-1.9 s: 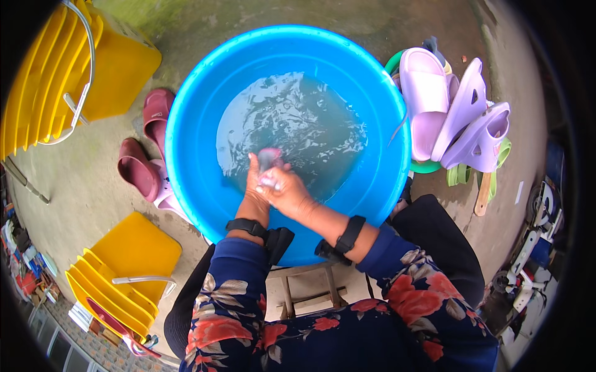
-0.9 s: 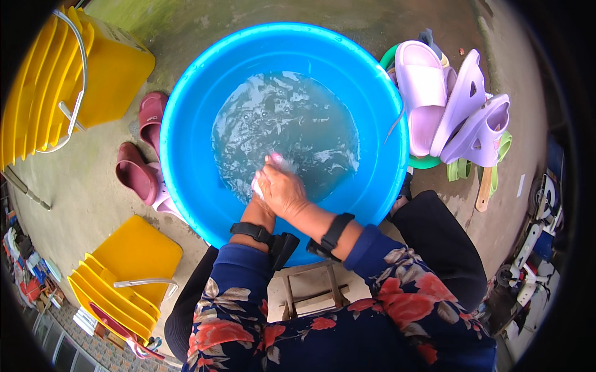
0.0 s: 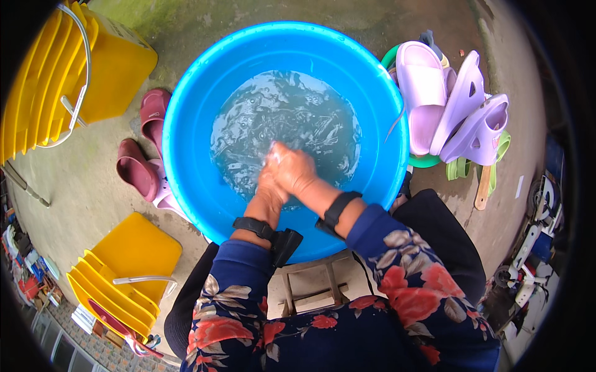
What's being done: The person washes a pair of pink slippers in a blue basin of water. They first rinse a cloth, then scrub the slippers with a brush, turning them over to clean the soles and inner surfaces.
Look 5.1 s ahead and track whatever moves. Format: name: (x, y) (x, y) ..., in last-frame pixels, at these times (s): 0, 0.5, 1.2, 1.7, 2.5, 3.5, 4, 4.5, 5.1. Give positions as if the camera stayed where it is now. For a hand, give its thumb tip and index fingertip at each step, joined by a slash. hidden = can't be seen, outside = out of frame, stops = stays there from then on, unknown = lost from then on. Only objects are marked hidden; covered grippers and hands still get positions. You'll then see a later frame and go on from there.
white cloth with pink trim: (275, 155) (299, 146) (268, 165) (306, 148) (299, 148) (298, 148) (282, 163) (287, 155) (296, 150)
left hand: (279, 148)/(293, 150) (273, 159)/(267, 155) (273, 160)/(280, 158) (278, 157)/(279, 158) (270, 160)/(260, 157) (270, 147)/(280, 147) (275, 154)/(286, 155) (263, 153)/(284, 154) (268, 146)/(284, 151)
right hand: (270, 161)/(275, 153) (327, 124)/(331, 117) (264, 170)/(268, 166) (318, 131)/(325, 133) (323, 130)/(325, 128) (324, 122)/(332, 122) (279, 145)/(284, 144) (283, 162)/(281, 154) (316, 127)/(324, 132)

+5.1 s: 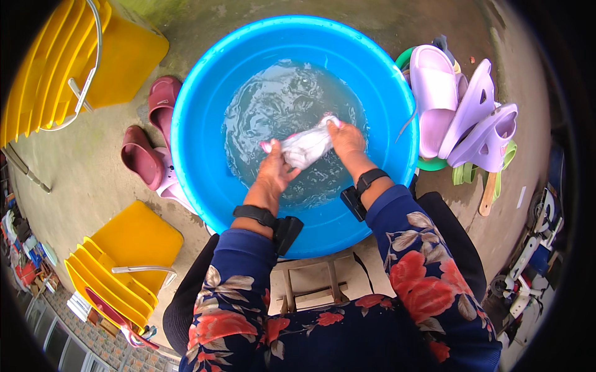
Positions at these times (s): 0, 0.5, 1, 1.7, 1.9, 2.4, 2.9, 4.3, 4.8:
white cloth with pink trim: (304, 145) (281, 155) (283, 154) (288, 139) (291, 145) (269, 161) (306, 147) (280, 152) (279, 157)
left hand: (277, 140)/(293, 145) (261, 131)/(289, 131) (267, 143)/(289, 142) (260, 134)/(271, 131) (260, 151)/(246, 147) (264, 139)/(291, 143) (276, 143)/(283, 151) (301, 153)/(304, 148) (262, 143)/(288, 143)
right hand: (326, 124)/(333, 129) (305, 170)/(299, 168) (300, 148)/(310, 129) (320, 125)/(317, 121) (324, 144)/(334, 135) (269, 168)/(271, 162) (328, 127)/(332, 124) (286, 151)/(292, 149) (274, 173)/(274, 167)

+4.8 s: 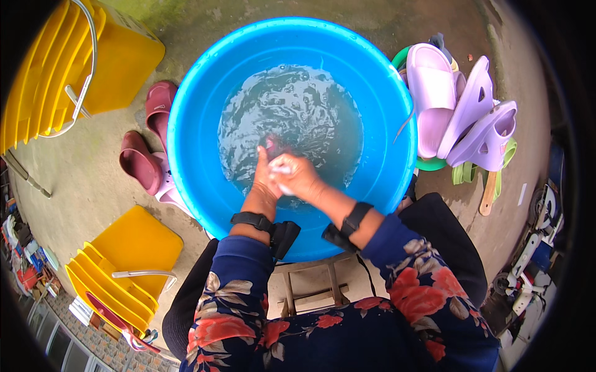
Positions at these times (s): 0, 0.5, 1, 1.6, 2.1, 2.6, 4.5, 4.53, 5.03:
white cloth with pink trim: (277, 160) (301, 149) (274, 155) (278, 158) (301, 151) (302, 141) (338, 214) (338, 209) (325, 160)
left hand: (260, 146)/(286, 146) (266, 142)/(283, 153) (276, 143)/(288, 143) (262, 142)/(284, 143) (264, 139)/(284, 151) (326, 169)/(312, 129) (354, 162)/(346, 125) (344, 155)/(340, 127) (273, 124)/(286, 121)
right hand: (271, 176)/(272, 170) (322, 125)/(331, 122) (265, 173)/(275, 170) (275, 168)/(276, 154) (313, 127)/(321, 125) (297, 164)/(284, 122) (308, 242)/(305, 229) (308, 235)/(304, 218) (314, 180)/(330, 161)

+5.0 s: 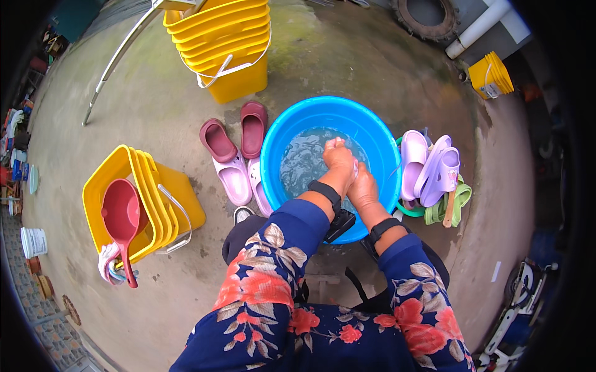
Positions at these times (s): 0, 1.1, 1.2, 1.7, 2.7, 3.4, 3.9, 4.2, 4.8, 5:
white cloth with pink trim: (354, 167) (66, 254) (77, 288) (111, 255) (92, 257) (108, 263) stops
left hand: (338, 138)/(343, 140) (74, 219)/(75, 204) (76, 261)/(82, 247) (113, 229)/(120, 219) (91, 252)/(86, 246) (98, 257)/(89, 247) (93, 225)/(84, 214) (73, 212)/(64, 202) (277, 145)/(268, 135) (267, 146)/(262, 145)
right hand: (347, 175)/(356, 169) (332, 163)/(327, 147) (289, 166)/(286, 149) (136, 254)/(140, 236) (186, 183)/(175, 167) (408, 206)/(406, 192) (469, 276)/(472, 270) (435, 269)/(438, 266) (436, 208)/(438, 208) (457, 206)/(452, 207)

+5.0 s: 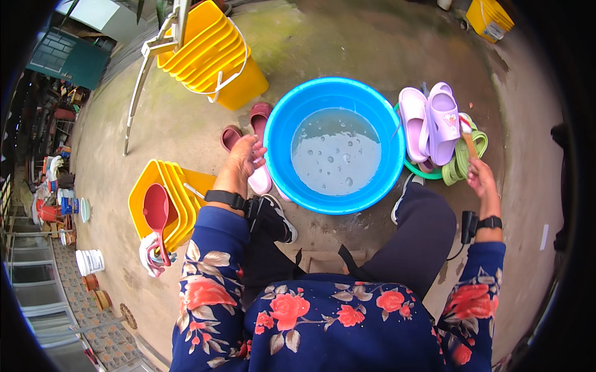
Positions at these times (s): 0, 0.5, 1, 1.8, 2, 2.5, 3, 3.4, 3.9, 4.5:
wooden scrub brush: (469, 144) (554, 122) (476, 100) (456, 117) (470, 119) (360, 135) (354, 148) (354, 156) (352, 141) (331, 126)
pink slipper: (282, 194) (282, 194) (275, 167) (251, 185) (236, 146) (332, 154) (332, 157) (328, 141) (325, 148) (324, 149)
left hand: (256, 135)/(257, 136) (276, 178)/(278, 180) (282, 181)/(272, 178) (238, 188)/(239, 191) (223, 148)/(226, 151) (317, 149)/(309, 144) (326, 147)/(335, 159) (343, 146)/(336, 149) (322, 144)/(324, 149) (321, 143)/(323, 149)
right hand: (473, 158)/(470, 160) (538, 154)/(528, 117) (482, 160)/(486, 148) (461, 183)/(458, 164) (474, 185)/(464, 157) (344, 161)/(361, 159) (350, 177)/(356, 173) (350, 174)/(356, 178) (353, 158)/(359, 151) (337, 152)/(340, 138)

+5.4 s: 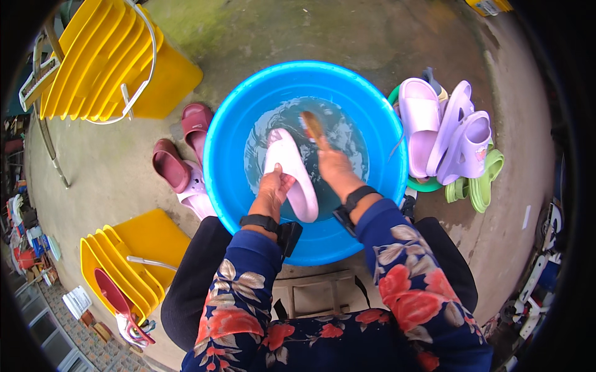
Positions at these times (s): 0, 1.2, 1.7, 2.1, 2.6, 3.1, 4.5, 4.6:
wooden scrub brush: (319, 138) (301, 178) (297, 166) (309, 183) (323, 141) (310, 152) (314, 180) (313, 179)
left hand: (279, 162)/(284, 166) (281, 163)/(291, 160) (270, 161)/(283, 156) (261, 167)/(273, 160) (262, 160)/(273, 158) (287, 162)/(292, 163) (281, 167)/(298, 166) (281, 166)/(298, 165)
right hand: (320, 155)/(323, 138) (312, 194)/(307, 171) (311, 190)/(306, 166) (321, 209)/(316, 184) (326, 155)/(324, 139) (319, 181)/(319, 158) (321, 203)/(321, 181) (323, 201)/(323, 179)

